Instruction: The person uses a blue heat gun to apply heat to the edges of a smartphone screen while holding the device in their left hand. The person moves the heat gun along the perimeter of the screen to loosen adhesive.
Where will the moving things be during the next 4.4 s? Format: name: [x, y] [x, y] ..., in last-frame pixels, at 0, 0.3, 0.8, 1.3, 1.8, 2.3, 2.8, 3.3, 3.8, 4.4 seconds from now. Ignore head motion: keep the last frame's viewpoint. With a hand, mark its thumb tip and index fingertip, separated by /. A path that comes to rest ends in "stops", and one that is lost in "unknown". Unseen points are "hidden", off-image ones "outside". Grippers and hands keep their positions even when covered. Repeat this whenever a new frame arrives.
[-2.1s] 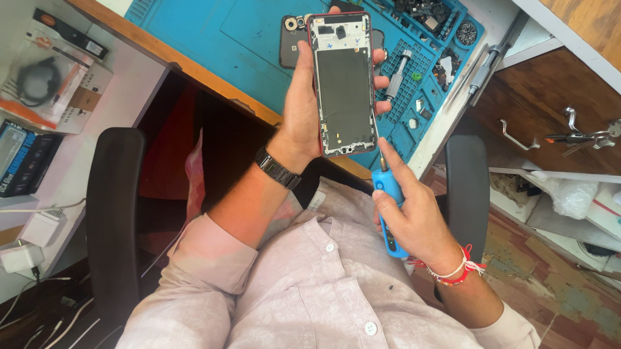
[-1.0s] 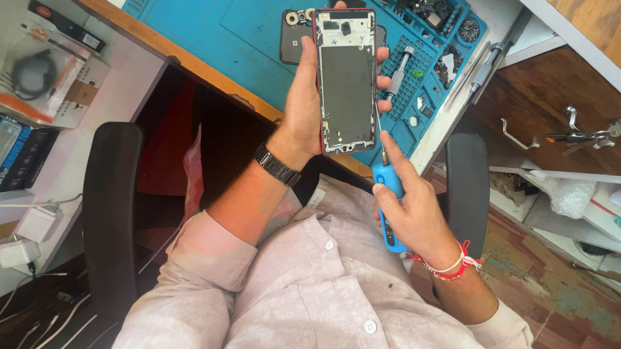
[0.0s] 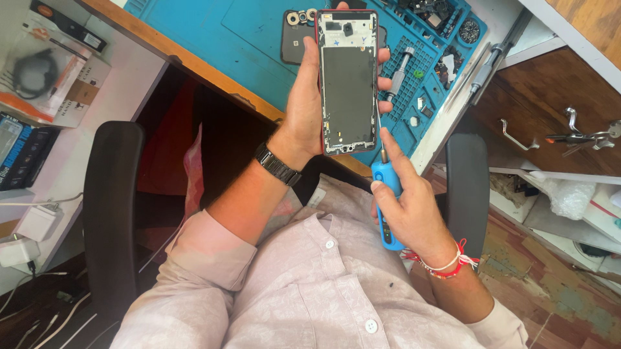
left hand: [305, 38]/[363, 22] [305, 39]/[365, 25] [302, 41]/[346, 9] stops

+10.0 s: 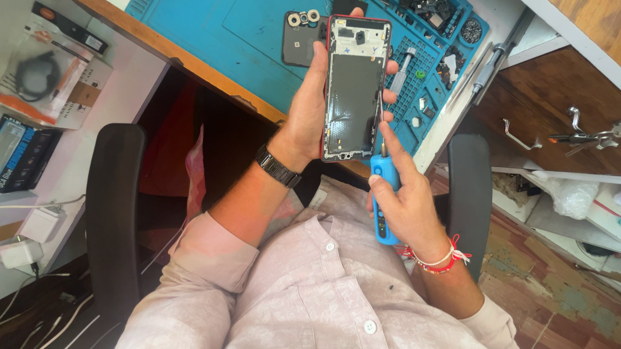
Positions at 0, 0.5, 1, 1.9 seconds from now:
opened red smartphone frame: [355, 87] [356, 87] [356, 88] [365, 101]
blue handheld tool with metal tip: [385, 190] [386, 190] [386, 190] [411, 187]
left hand: [313, 40]/[359, 12] [313, 41]/[359, 10] [313, 42]/[357, 12] [346, 49]/[398, 57]
right hand: [376, 179]/[383, 123] [376, 179]/[383, 124] [376, 179]/[383, 122] [406, 177]/[424, 122]

